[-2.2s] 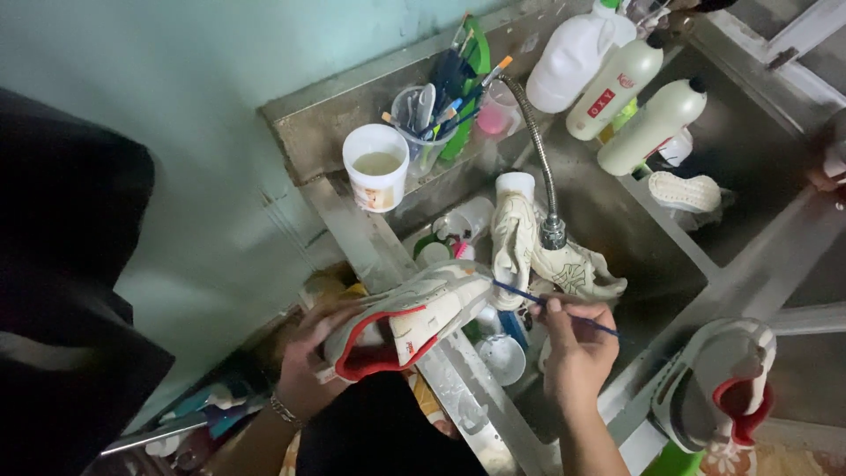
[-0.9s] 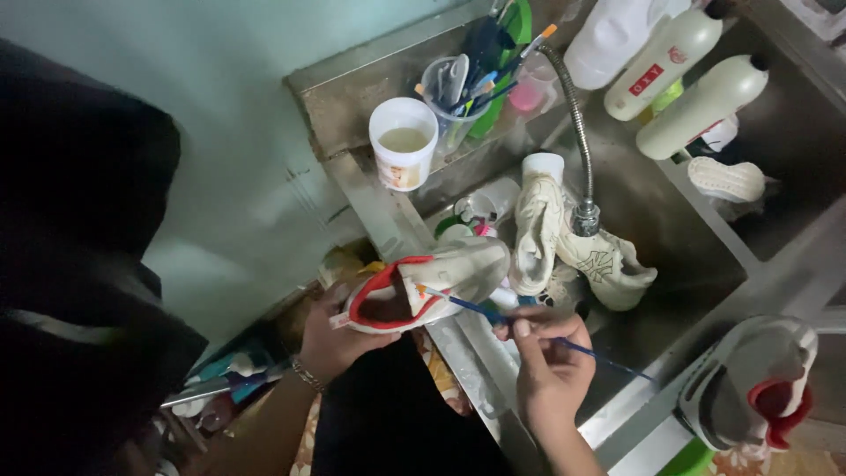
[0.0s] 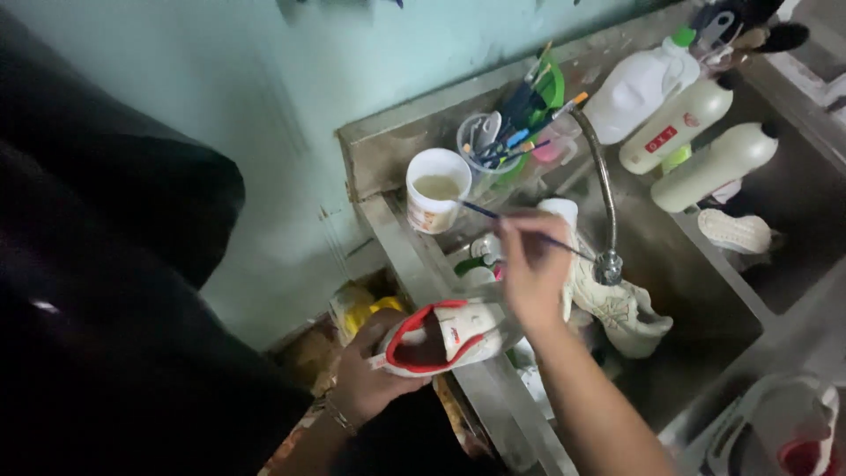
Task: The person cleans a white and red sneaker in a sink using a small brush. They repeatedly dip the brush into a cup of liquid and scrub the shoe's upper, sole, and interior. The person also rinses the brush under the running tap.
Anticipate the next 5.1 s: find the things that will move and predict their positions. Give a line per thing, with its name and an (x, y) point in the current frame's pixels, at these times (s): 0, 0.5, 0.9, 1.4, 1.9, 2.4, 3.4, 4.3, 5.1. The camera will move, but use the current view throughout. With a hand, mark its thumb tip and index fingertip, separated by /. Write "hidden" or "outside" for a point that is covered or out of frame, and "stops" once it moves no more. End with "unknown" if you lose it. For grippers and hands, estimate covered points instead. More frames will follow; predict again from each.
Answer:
white and red sneaker: (446, 337) (452, 332) (462, 328) (456, 325) (458, 326) (459, 332) hidden (454, 336) (455, 340)
thin blue paintbrush: (518, 227) (518, 206) (582, 294) (577, 360) (552, 412) (626, 354) (612, 113) (603, 319) (573, 376)
left hand: (435, 376)/(414, 326) (437, 373)/(413, 324) (431, 373)/(411, 320) (432, 373)/(399, 323) (441, 374)/(406, 324) (448, 386)/(421, 343) unknown
right hand: (507, 225)/(514, 230) (500, 202)/(510, 204) (571, 289)/(583, 300) (570, 357)/(582, 366) (528, 408)/(537, 415) (632, 350)/(648, 368) (593, 119)/(592, 119) (628, 330)/(635, 354) (570, 373)/(586, 391)

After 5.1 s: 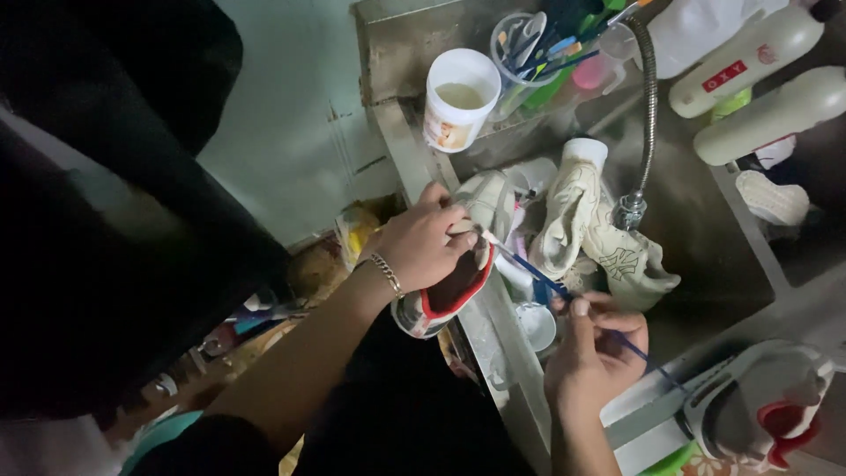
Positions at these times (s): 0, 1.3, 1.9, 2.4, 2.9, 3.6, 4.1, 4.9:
thin blue paintbrush: (582, 309) (584, 316) (592, 322) (594, 347) (608, 333) (614, 303) (517, 103) (618, 231)
left hand: (472, 236)/(454, 233) (475, 237)/(448, 238) (477, 236)/(452, 239) (479, 237)/(464, 229) (484, 208)/(466, 220) (481, 221)/(468, 220) (472, 225)/(455, 216) (472, 213)/(463, 212)
right hand: (580, 306)/(593, 325) (566, 301)/(585, 323) (598, 308)/(614, 335) (582, 326)/(603, 353) (599, 318)/(624, 350) (616, 286)/(637, 314) (498, 98)/(500, 98) (628, 225)/(646, 239)

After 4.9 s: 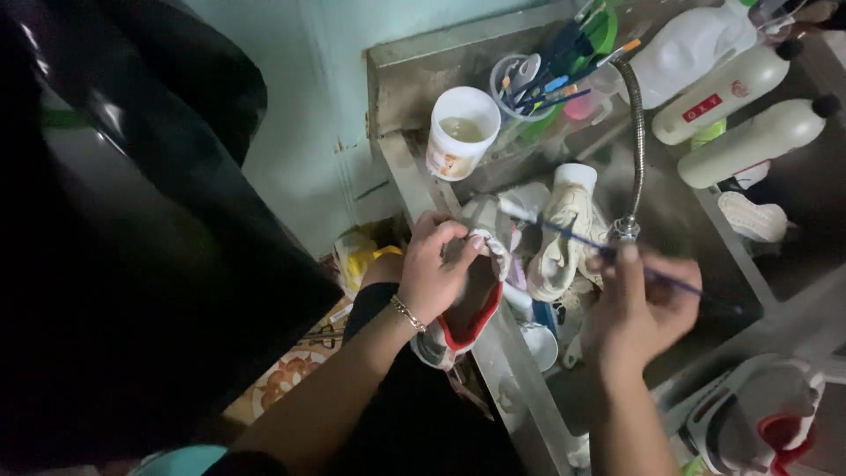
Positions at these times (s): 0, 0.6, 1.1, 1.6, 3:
thin blue paintbrush: (619, 257) (615, 313) (598, 310) (586, 309) (588, 376)
left hand: (478, 240)/(467, 239) (470, 244)/(460, 239) (465, 262)/(462, 249) (458, 264)/(456, 259) (466, 255)/(457, 255)
right hand: (628, 251)/(646, 263) (615, 303)/(631, 315) (606, 306)/(616, 322) (593, 303)/(596, 316) (573, 366)/(588, 387)

